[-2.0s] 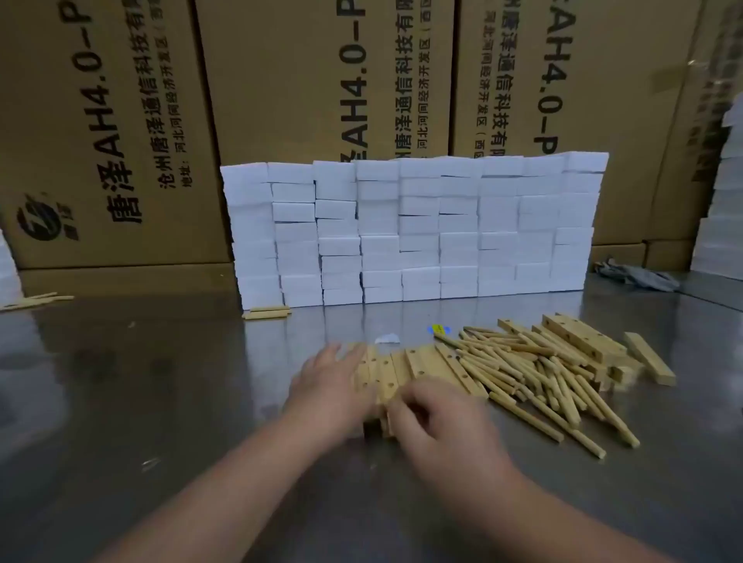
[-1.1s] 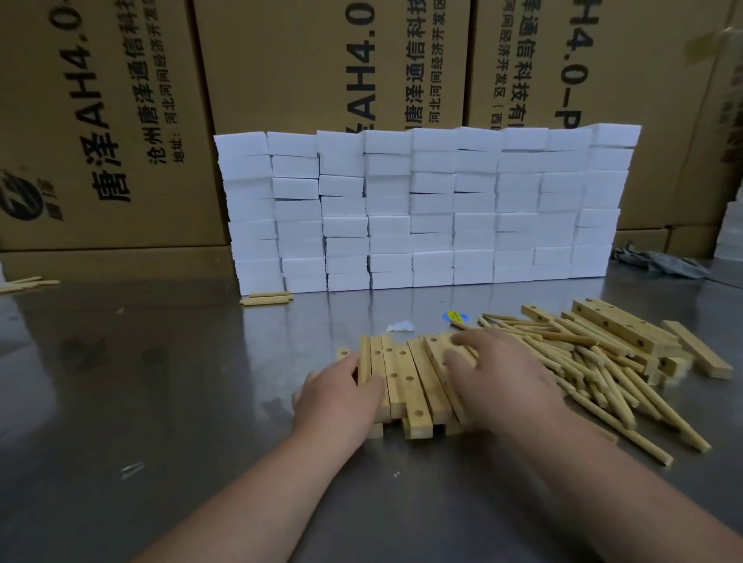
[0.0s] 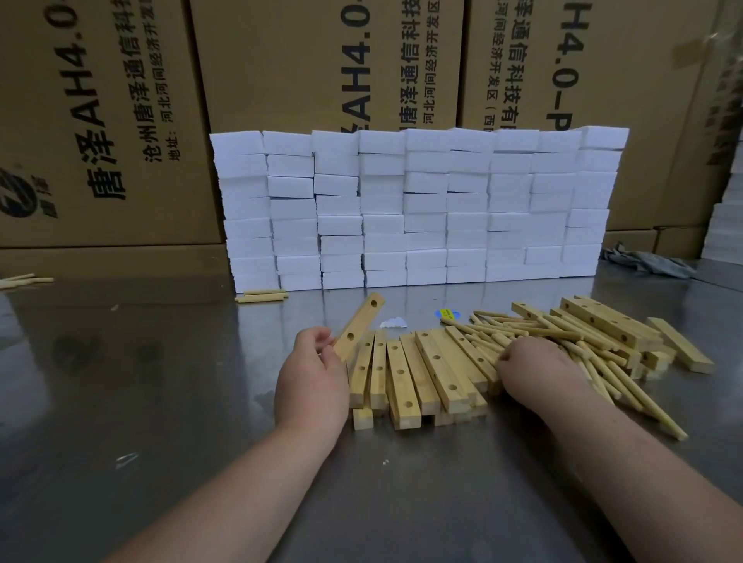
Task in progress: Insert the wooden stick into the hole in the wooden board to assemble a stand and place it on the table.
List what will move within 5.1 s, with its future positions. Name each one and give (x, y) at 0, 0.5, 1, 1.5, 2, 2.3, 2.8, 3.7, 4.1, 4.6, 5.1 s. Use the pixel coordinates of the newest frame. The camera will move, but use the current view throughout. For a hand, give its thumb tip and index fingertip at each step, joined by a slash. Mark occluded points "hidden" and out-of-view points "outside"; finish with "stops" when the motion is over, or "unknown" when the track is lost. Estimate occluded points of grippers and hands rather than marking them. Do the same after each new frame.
wooden board with holes: (354, 332) (358, 332) (354, 330) (357, 333) (338, 313) (346, 321) (350, 343) (356, 344) (360, 341) (366, 328) (361, 334)
round wooden stick: hidden hidden hidden hidden (464, 302) (402, 340) (398, 369) (384, 386) stops
left hand: (322, 341)/(330, 327) (326, 341)/(336, 329) (326, 338)/(339, 329) (330, 338)/(342, 332) (311, 319)/(317, 304) (332, 336)/(342, 334) (333, 353)/(350, 347) (338, 346)/(364, 349) (346, 348)/(372, 348) (347, 341)/(373, 330) (360, 345)/(379, 331)
right hand: (511, 369)/(504, 376) (514, 368)/(508, 368) (516, 354)/(517, 370) (490, 367)/(512, 377) (470, 295)/(464, 301) (413, 343)/(390, 331) (395, 365)/(376, 354) (368, 390)/(358, 384) (372, 396)/(353, 382) (370, 390)/(358, 393) (380, 362)/(387, 408)

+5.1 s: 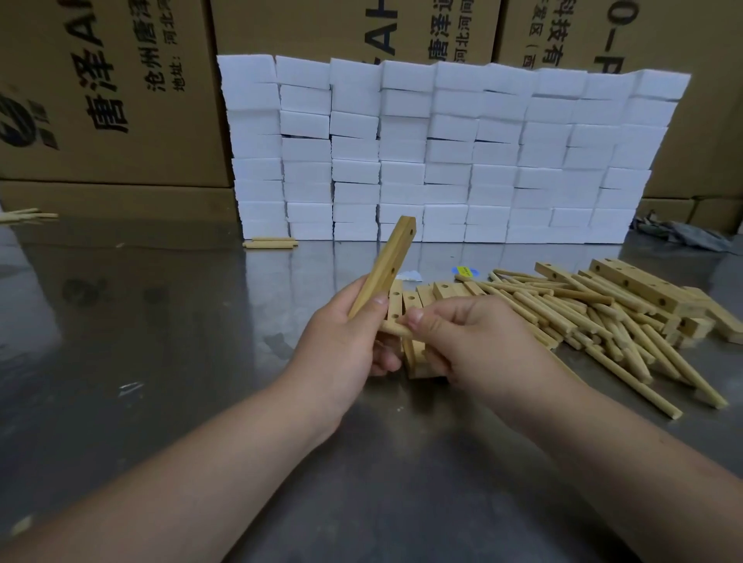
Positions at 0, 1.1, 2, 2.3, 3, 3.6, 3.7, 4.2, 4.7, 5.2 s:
wooden board with holes: (382, 274) (352, 283) (387, 280) (378, 273) (377, 272) (384, 272) (386, 273) (376, 284) (383, 290) (383, 292)
round wooden stick: (409, 333) (397, 325) (416, 363) (416, 361) (400, 360) (398, 360) (394, 363) (406, 371) (410, 389) (411, 389)
round wooden stick: hidden hidden (422, 297) (428, 295) (427, 301) (435, 295) (438, 297) (427, 308) (430, 316) (428, 320)
left hand: (379, 286)/(401, 272) (344, 287)/(360, 286) (364, 294)/(400, 293) (358, 296)/(396, 286) (351, 292)/(370, 262) (358, 287)/(388, 264) (359, 290)/(385, 263) (354, 300)/(391, 259) (368, 287)/(394, 262) (370, 288)/(395, 260)
right hand: (402, 303)/(408, 352) (541, 332)/(540, 313) (434, 303)/(424, 302) (437, 303)/(418, 289) (429, 304)/(415, 289) (437, 296)/(421, 284) (439, 296)/(424, 287) (421, 308)/(406, 299) (418, 318)/(407, 302) (410, 314)/(397, 301)

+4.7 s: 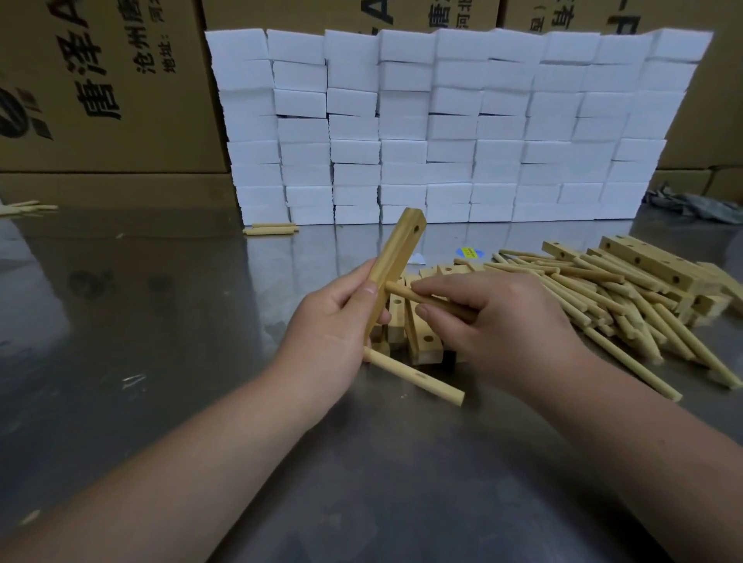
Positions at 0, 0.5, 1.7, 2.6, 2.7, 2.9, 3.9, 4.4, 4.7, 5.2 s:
wooden board with holes: (383, 276) (383, 278) (372, 269) (350, 273) (354, 274) (358, 275) (381, 276) (382, 312) (377, 328) (374, 334)
round wooden stick: (413, 376) (414, 376) (413, 364) (387, 353) (390, 357) (393, 360) (413, 369) (434, 403) (440, 416) (437, 420)
round wooden stick: (432, 302) (430, 306) (423, 285) (405, 286) (411, 290) (415, 294) (440, 299) (455, 321) (457, 326) (449, 334)
round wooden stick: hidden hidden hidden hidden hidden hidden (482, 213) (463, 253) (456, 261) (449, 274)
left hand: (368, 273)/(394, 246) (369, 274)/(395, 244) (359, 261)/(389, 245) (332, 267)/(358, 276) (340, 268)/(364, 272) (344, 270)/(366, 270) (366, 277)/(377, 239) (379, 302)/(388, 238) (388, 288)/(388, 228) (388, 285)/(397, 236)
right hand: (420, 304)/(408, 288) (411, 300)/(398, 287) (419, 286)/(406, 283) (557, 248)/(520, 256) (583, 284)/(552, 279) (548, 302)/(559, 320) (522, 226)/(496, 221) (507, 243)/(487, 241) (491, 254)/(474, 255) (477, 280)/(459, 280)

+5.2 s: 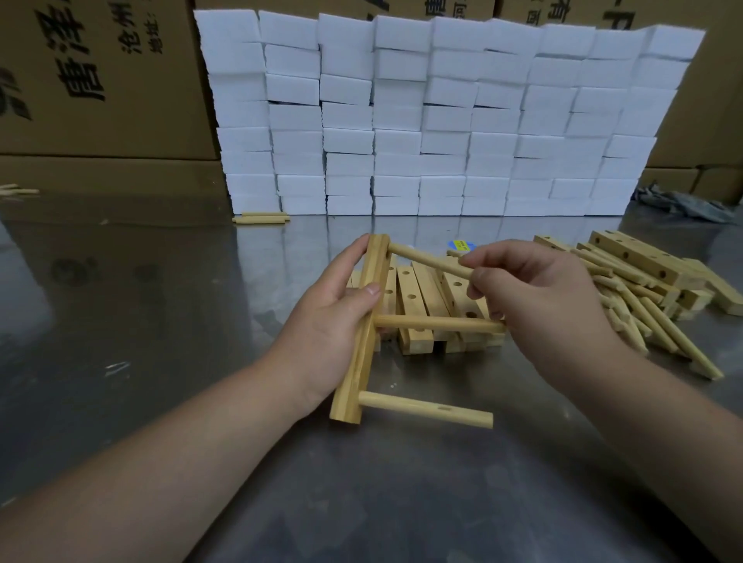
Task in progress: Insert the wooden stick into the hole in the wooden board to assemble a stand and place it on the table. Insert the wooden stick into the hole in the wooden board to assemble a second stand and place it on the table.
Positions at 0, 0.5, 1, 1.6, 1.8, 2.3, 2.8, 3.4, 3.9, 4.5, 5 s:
wooden board with holes: (365, 323) (361, 317) (368, 321) (370, 325) (370, 325) (356, 319) (370, 331) (413, 265) (416, 267) hidden hidden
round wooden stick: (426, 409) (415, 407) (413, 425) (412, 433) (417, 432) (336, 280) (263, 270) (338, 202) (342, 214) hidden hidden
round wooden stick: (440, 324) (436, 324) (445, 341) (449, 349) (451, 345) (384, 235) (364, 236) (414, 194) (412, 202) hidden hidden
round wooden stick: (441, 263) (437, 272) (451, 269) (454, 273) (455, 269) (412, 217) (442, 223) (487, 194) (479, 198) hidden hidden
left hand: (379, 274)/(389, 224) (378, 272)/(389, 221) (388, 276)/(403, 225) (394, 279)/(406, 219) (402, 279)/(408, 223) (378, 278)/(419, 283) (408, 294)/(449, 314) (343, 251)/(334, 215) (356, 281)/(363, 273) unknown
right hand: (468, 270)/(451, 269) (463, 277)/(432, 269) (451, 275)/(428, 250) (461, 260)/(446, 288) (463, 252)/(439, 271) (492, 240)/(486, 207) (440, 311)/(418, 305) (466, 254)/(463, 244) (471, 247)/(482, 224) unknown

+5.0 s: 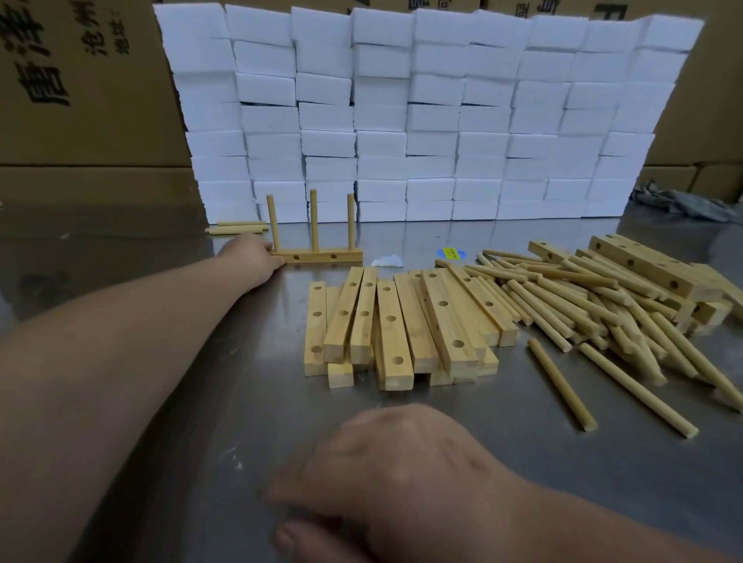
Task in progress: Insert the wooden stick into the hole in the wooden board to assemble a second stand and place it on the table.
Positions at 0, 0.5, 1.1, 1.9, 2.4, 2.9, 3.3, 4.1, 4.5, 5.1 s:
wooden board with holes: (316, 326) (316, 326) (316, 326) (315, 321) (302, 315) (293, 317) (272, 336) (292, 320) (298, 315) (311, 256)
round wooden stick: (562, 384) (562, 384) (562, 384) (577, 388) (544, 360) (503, 326) (476, 337) (396, 286) (431, 267) (417, 289)

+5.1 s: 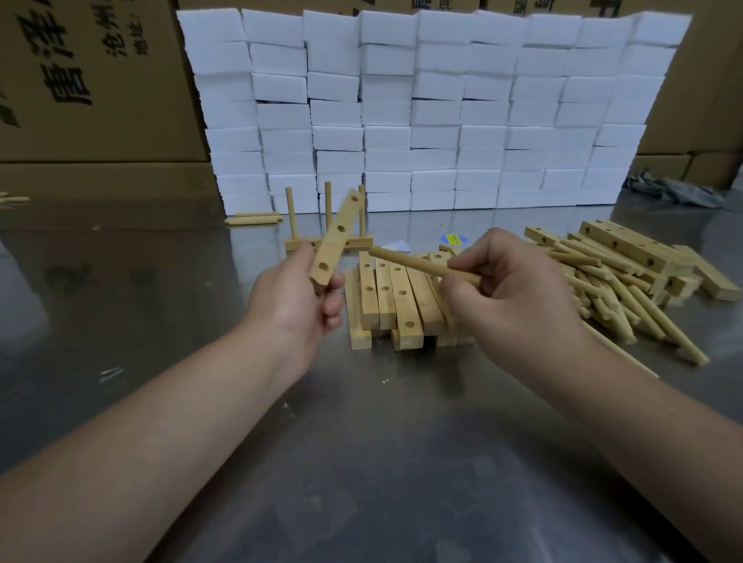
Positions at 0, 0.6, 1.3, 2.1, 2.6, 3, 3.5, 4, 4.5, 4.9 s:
wooden board with holes: (336, 239) (339, 247) (347, 252) (365, 231) (364, 239) (361, 240) (361, 229) (392, 249) (390, 270) (382, 280)
round wooden stick: (426, 266) (414, 293) (398, 302) (412, 296) (410, 298) (407, 307) (410, 295) (477, 234) (472, 241) (465, 247)
left hand: (309, 244)/(340, 257) (332, 270)/(360, 262) (327, 269)/(357, 268) (348, 252)/(383, 255) (347, 257)/(376, 263) (347, 256)/(377, 270) (346, 247)/(377, 256) (351, 261)/(387, 274) (361, 276)/(401, 238) (380, 290)/(399, 249)
right hand: (439, 275)/(445, 277) (437, 292)/(437, 293) (417, 302)/(396, 302) (413, 300)/(400, 285) (411, 303)/(397, 282) (407, 313)/(388, 289) (411, 300)/(392, 283) (475, 230)/(460, 222) (468, 238)/(453, 229) (461, 246)/(449, 245)

